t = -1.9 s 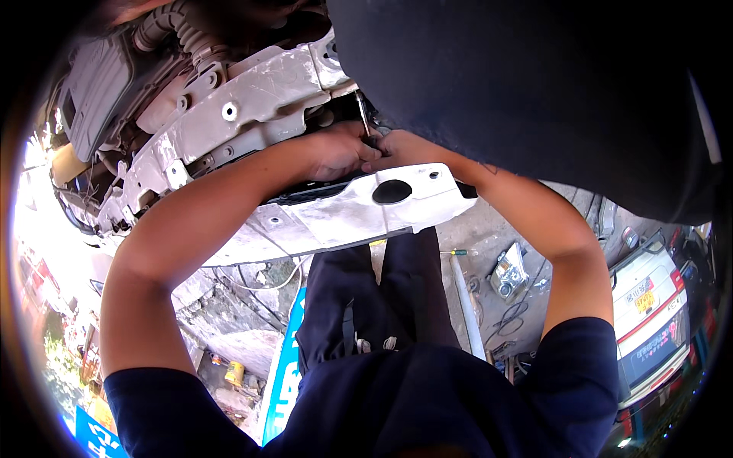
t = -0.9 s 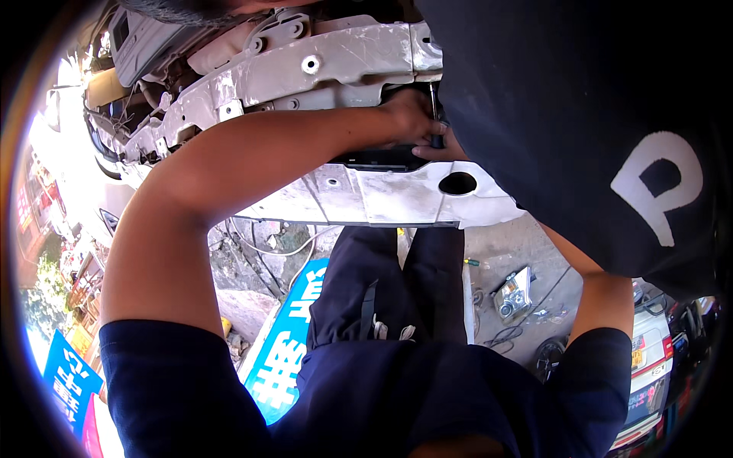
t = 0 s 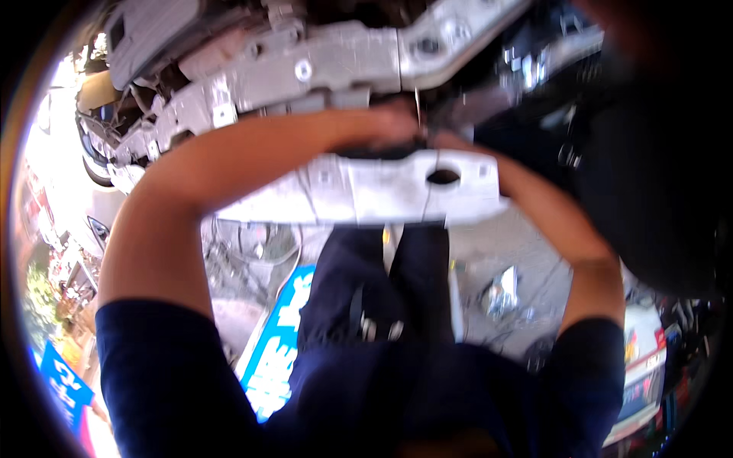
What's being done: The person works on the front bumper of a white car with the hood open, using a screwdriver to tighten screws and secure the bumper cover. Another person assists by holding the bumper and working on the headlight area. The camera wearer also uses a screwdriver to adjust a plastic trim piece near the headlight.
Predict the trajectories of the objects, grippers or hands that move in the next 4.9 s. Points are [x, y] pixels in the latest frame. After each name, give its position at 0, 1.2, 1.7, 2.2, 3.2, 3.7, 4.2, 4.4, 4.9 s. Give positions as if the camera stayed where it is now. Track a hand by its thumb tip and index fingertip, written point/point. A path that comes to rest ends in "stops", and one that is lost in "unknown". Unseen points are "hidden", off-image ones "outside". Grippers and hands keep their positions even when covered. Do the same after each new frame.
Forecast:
black-handled socket screwdriver: [420, 124] [418, 118] [419, 120] [421, 117] [425, 130] [422, 125] [416, 131] [422, 142] [418, 146]
left hand: [428, 132]/[426, 121] [423, 135]/[423, 125] [428, 130]/[414, 133] [430, 126]/[419, 138] [423, 98]/[427, 108] [428, 101]/[430, 111] [426, 99]/[431, 112] [426, 97]/[432, 111] [428, 99]/[431, 118]
right hand: [412, 137]/[407, 137] [416, 166]/[423, 162] [413, 158]/[414, 151] [408, 135]/[422, 147] [420, 151]/[438, 154] [401, 137]/[410, 149] [398, 127]/[419, 135] [398, 142]/[408, 145] [399, 131]/[414, 138]

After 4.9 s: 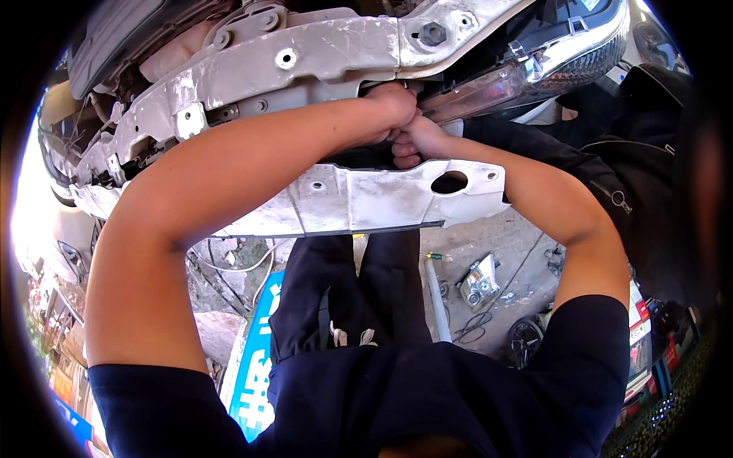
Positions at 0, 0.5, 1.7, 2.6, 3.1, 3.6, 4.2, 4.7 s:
black-handled socket screwdriver: [406, 141] [401, 145] [397, 113] [404, 136] [400, 132] [398, 138] [399, 136] [400, 148]
left hand: [416, 92]/[417, 111] [411, 100]/[412, 112] [408, 96]/[414, 102] [413, 93]/[419, 111] [412, 93]/[418, 103] [418, 91]/[423, 103] [417, 94]/[419, 112] [412, 110]/[413, 118]
right hand: [385, 125]/[401, 133] [385, 125]/[384, 137] [391, 131]/[392, 141] [387, 123]/[399, 138] [397, 130]/[392, 146] [390, 132]/[401, 140] [385, 129]/[392, 142] [381, 136]/[389, 149]

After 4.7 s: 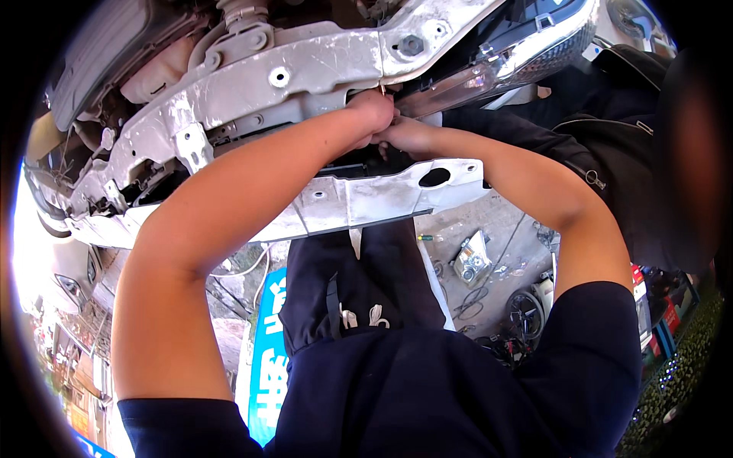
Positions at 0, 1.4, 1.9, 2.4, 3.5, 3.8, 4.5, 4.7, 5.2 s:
black-handled socket screwdriver: [384, 142] [485, 136] [471, 198] [450, 274] [473, 259] [470, 254] [448, 257] [439, 263] [427, 327]
white front bumper cover: [309, 212] [281, 192] [225, 181] stops
left hand: [392, 105]/[394, 112] [403, 107]/[374, 91] [224, 235]/[221, 230] [200, 250]/[201, 247] [204, 227]/[202, 225] [225, 262]/[225, 261] [200, 290]/[199, 286] [159, 242]/[154, 234] [194, 167]/[179, 146]
right hand: [365, 133]/[374, 144] [466, 136]/[461, 126] [463, 209]/[461, 208] [437, 273]/[434, 275] [460, 260]/[456, 262] [463, 253]/[459, 261] [448, 252]/[445, 259] [437, 261]/[433, 266] [415, 337]/[424, 327]

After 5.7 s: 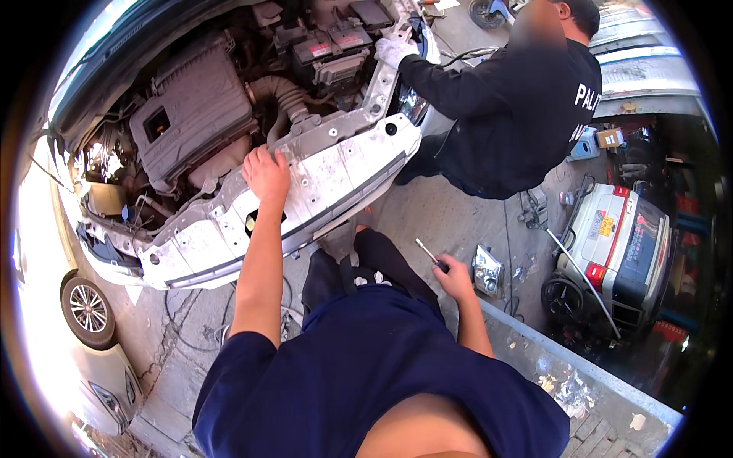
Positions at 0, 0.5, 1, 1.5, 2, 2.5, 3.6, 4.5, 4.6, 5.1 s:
black-handled socket screwdriver: [433, 256] [383, 175] [370, 176] [362, 178] [360, 176] [353, 184] [368, 250] [343, 178] stops
white front bumper cover: [298, 212] [298, 212] [298, 212] [298, 212] [298, 212] [298, 212] [308, 226] [307, 234] [307, 233] [301, 238]
left hand: [277, 152]/[265, 146] [259, 159]/[248, 159] [260, 163]/[248, 161] [263, 161]/[253, 162] [264, 162]/[252, 162] [262, 165]/[252, 163] [318, 188]/[302, 193] [326, 214]/[313, 208] stops
right hand: [435, 268]/[438, 260] [388, 184]/[386, 178] [379, 183]/[375, 176] [372, 186]/[368, 179] [370, 184]/[366, 177] [364, 191]/[359, 184] [372, 266]/[371, 261] [339, 191]/[344, 191] stops

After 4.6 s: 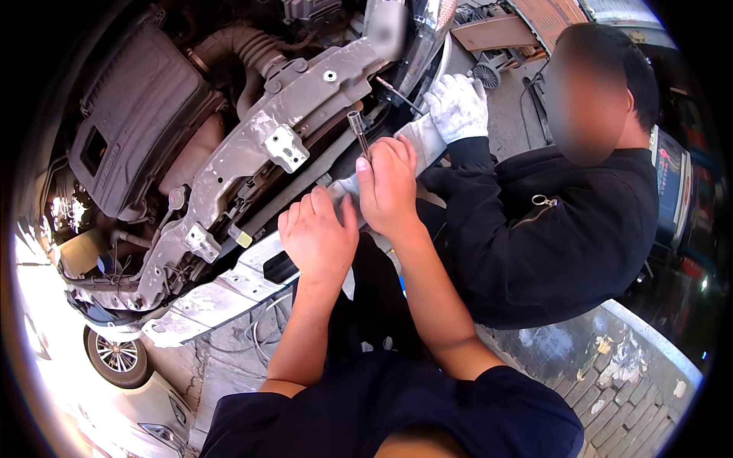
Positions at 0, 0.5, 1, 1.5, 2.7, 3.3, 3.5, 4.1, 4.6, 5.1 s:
black-handled socket screwdriver: [362, 141] [362, 148] [366, 150] [369, 155] [368, 156] [357, 138] [357, 137] [367, 142] [352, 135] [328, 193]
white front bumper cover: [324, 227] [321, 237] [322, 237] [324, 238] [322, 237] [317, 222] [315, 222] [316, 229] [310, 220] [312, 197]
left hand: [346, 199]/[325, 195] [347, 206]/[325, 200] [348, 207]/[326, 198] [348, 209]/[327, 201] [348, 208]/[328, 203] [342, 194]/[322, 190] [342, 196]/[323, 191] [347, 200]/[328, 194] [339, 192]/[318, 187] [304, 150]/[279, 149]
right hand: [360, 162]/[367, 160] [365, 169]/[370, 167] [367, 171]/[374, 169] [369, 175]/[376, 173] [367, 176]/[373, 173] [360, 158]/[367, 158] [358, 158]/[366, 159] [362, 163]/[370, 161] [354, 155]/[361, 155] [340, 221]/[350, 216]

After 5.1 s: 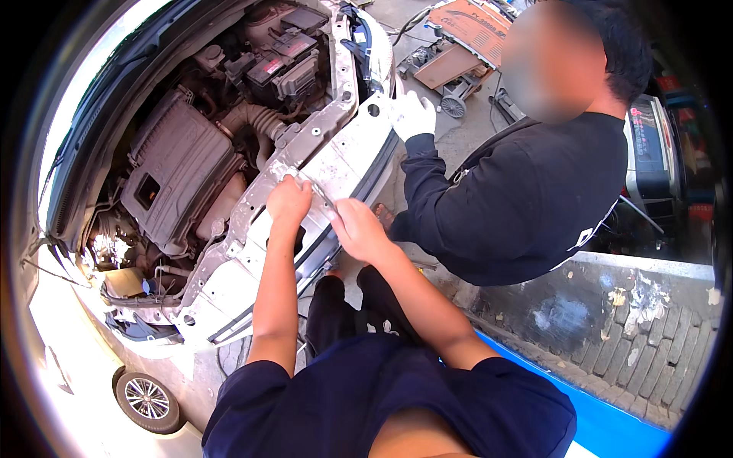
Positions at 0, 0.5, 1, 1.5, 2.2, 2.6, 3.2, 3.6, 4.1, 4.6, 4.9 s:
black-handled socket screwdriver: [325, 200] [439, 280] [461, 324] [468, 282] [492, 230] [505, 206] hidden hidden hidden [442, 73] [443, 44]
small metal bolt: hidden hidden hidden hidden hidden hidden hidden hidden hidden [338, 8] [397, 38]
left hand: [308, 184]/[292, 186] [297, 192]/[282, 181] [289, 191]/[269, 184] [285, 199]/[258, 198] [299, 152]/[291, 152] [249, 41]/[243, 42] [211, 9]/[208, 6] [219, 8]/[221, 5] outside [327, 9]/[336, 1] [386, 38]/[393, 32]
right hand: [335, 216]/[342, 215] [441, 291]/[445, 295] [456, 327]/[455, 331] [464, 282]/[461, 286] [490, 236]/[489, 239] [503, 207]/[504, 211] [428, 79]/[418, 85] [489, 146]/[486, 148] [498, 176]/[500, 180] [447, 82]/[442, 76] [454, 50]/[442, 42]

